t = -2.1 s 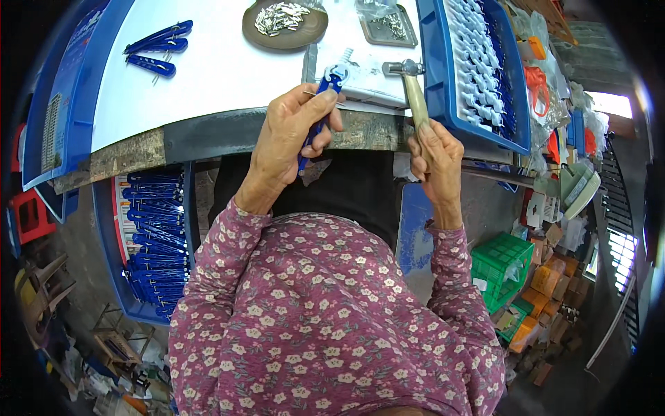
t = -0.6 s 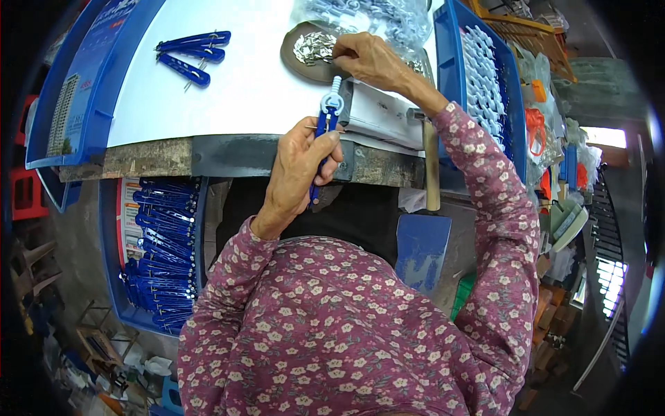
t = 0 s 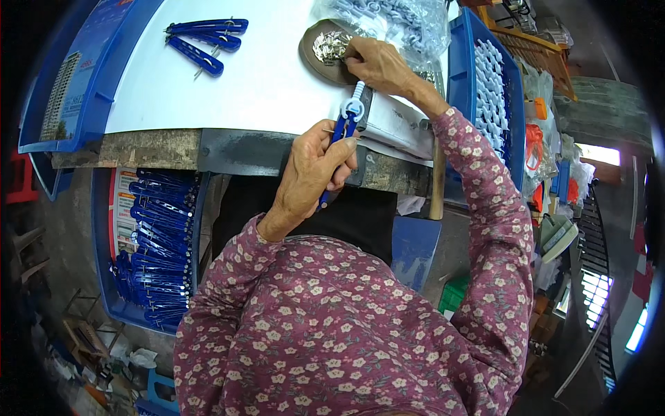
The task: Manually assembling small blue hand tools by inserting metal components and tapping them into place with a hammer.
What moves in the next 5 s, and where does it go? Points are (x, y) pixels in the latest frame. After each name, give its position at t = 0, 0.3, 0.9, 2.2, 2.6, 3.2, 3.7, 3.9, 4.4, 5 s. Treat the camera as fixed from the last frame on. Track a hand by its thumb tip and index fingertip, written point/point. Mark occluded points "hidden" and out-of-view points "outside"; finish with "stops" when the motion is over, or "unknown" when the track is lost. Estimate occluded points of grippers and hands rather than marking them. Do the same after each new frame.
blue drawing compass with white head: (342, 138) (340, 138) (364, 138) (385, 147) (375, 154) (373, 152) (376, 154) (375, 153) (376, 153) (389, 158)
wooden-handled hammer: (439, 166) (439, 166) (439, 166) (439, 166) (442, 162) (464, 163) (470, 170) (453, 160) (456, 154) (434, 163)
left hand: (353, 142)/(354, 139) (352, 141)/(356, 136) (375, 141)/(380, 134) (393, 156)/(392, 151) (387, 149)/(386, 157) (387, 147)/(390, 153) (390, 149)/(391, 158) (387, 148)/(389, 156) (388, 148)/(390, 157) (406, 157)/(411, 145)
right hand: (350, 61)/(355, 57) (359, 54)/(362, 58) (410, 114)/(401, 105) (415, 136)/(421, 137) (442, 174)/(451, 166) (454, 182)/(451, 173) (445, 185)/(450, 174) (445, 186)/(449, 173) (451, 175)/(450, 170) (441, 185)/(445, 175)

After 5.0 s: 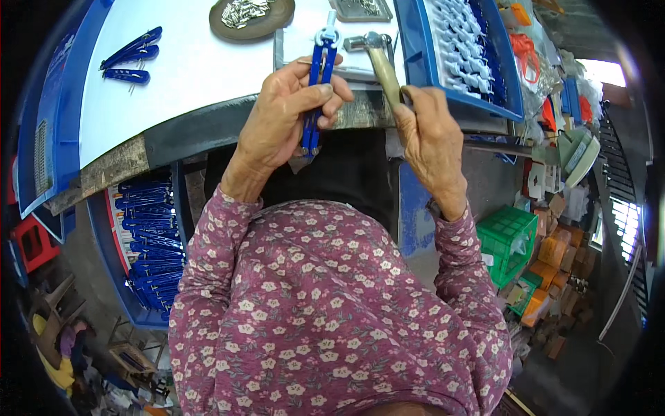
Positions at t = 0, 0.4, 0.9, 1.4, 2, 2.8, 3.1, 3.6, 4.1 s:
blue drawing compass with white head: (317, 87) (336, 86) (389, 59) (520, 34) (478, 17) hidden hidden hidden hidden
left hand: (332, 79)/(342, 67) (347, 86)/(337, 39) (366, 94)/(356, 23) (372, 127)/(368, 75) (334, 153)/(343, 118) (334, 162)/(349, 126) (328, 166)/(338, 133) (301, 171)/(310, 139) (287, 171)/(294, 144)
right hand: (403, 103)/(406, 92) (351, 72)/(351, 67) (386, 59)/(389, 54) (519, 28)/(524, 31) (475, 19)/(474, 8) (479, 17)/(469, 1) (486, 3)/outside (379, 6)/(372, 5) (358, 7)/(360, 6)

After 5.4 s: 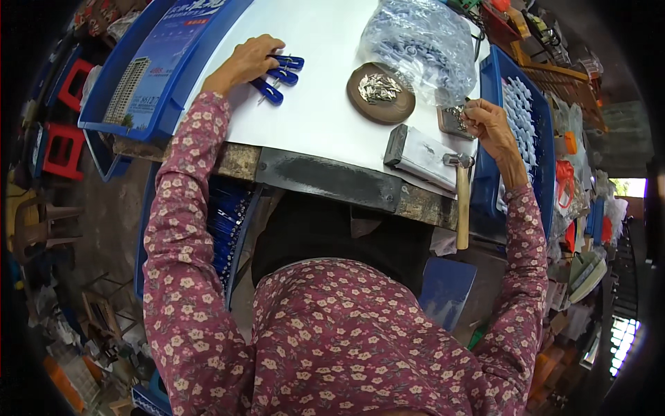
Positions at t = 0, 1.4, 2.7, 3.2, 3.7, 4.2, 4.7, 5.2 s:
blue two-legged compass body: (279, 61) (341, 102) (400, 197) (397, 200) (396, 202) (395, 202) (395, 205) (404, 204)
left hand: (274, 59)/(281, 44) (348, 92)/(345, 88) (409, 190)/(407, 182) (407, 188)/(408, 181) (405, 190)/(406, 182) (404, 191)/(405, 177) (407, 196)/(409, 173) (408, 202)/(412, 174)
right hand: (468, 110)/(466, 110) (485, 182)/(477, 180) (398, 238)/(398, 236) (392, 237)/(394, 236) (391, 239)/(392, 240) (387, 239)/(388, 238) (388, 241)/(389, 240) (393, 239)/(392, 239)

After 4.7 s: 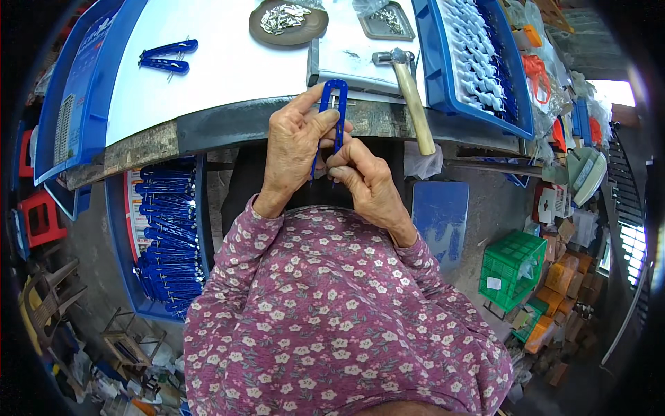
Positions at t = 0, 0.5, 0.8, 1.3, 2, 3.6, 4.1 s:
blue two-legged compass body: (329, 125) (335, 119) (332, 118) (332, 125) (337, 133) (345, 115) (343, 115)
left hand: (335, 110)/(335, 86) (332, 114)/(335, 84) (327, 110)/(343, 102) unknown
right hand: (336, 168)/(335, 166) (337, 163)/(335, 163) (334, 163)/(333, 162) (336, 166)/(335, 166) (344, 179)/(345, 179) (348, 156)/(350, 158) (346, 160)/(346, 161)

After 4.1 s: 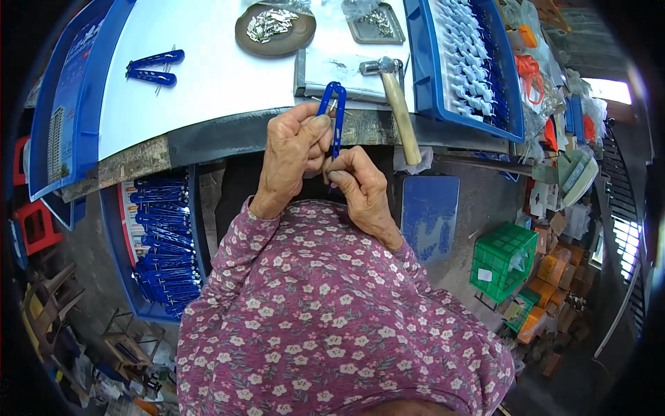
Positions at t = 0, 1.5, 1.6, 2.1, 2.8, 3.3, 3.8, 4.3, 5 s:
left hand: (325, 117)/(336, 116) (323, 113)/(336, 111) (325, 112)/(337, 112) (325, 108)/(337, 109) (324, 106)/(336, 108) (323, 105)/(333, 109) (324, 105)/(326, 106) stops
right hand: (334, 171)/(333, 171) (333, 164)/(332, 166) (334, 163)/(333, 163) (335, 158)/(333, 159) (334, 157)/(334, 155) (335, 158)/(335, 154) (334, 159)/(334, 157) (341, 156)/(341, 154) (351, 142)/(349, 141)

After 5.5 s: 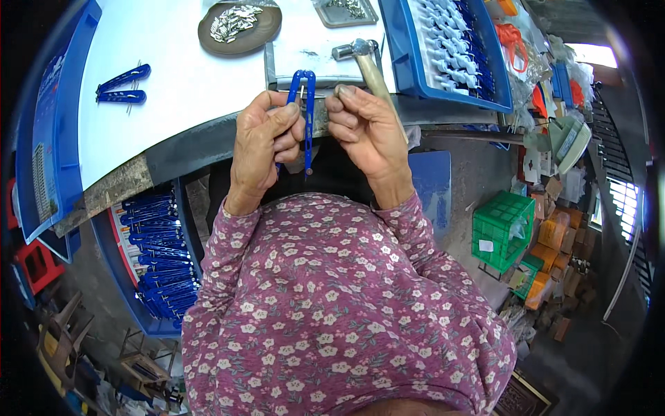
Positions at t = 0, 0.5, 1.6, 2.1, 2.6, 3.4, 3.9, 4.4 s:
left hand: (290, 102)/(293, 104) (294, 104)/(298, 106) (304, 93)/(304, 97) (304, 94)/(305, 96) unknown
right hand: (351, 91)/(340, 95) (345, 87)/(336, 88) (319, 60)/(320, 57) (319, 62)/(319, 60) (322, 64)/(318, 61) (334, 58)/(326, 54) (386, 100)/(392, 89) (381, 104)/(382, 96)

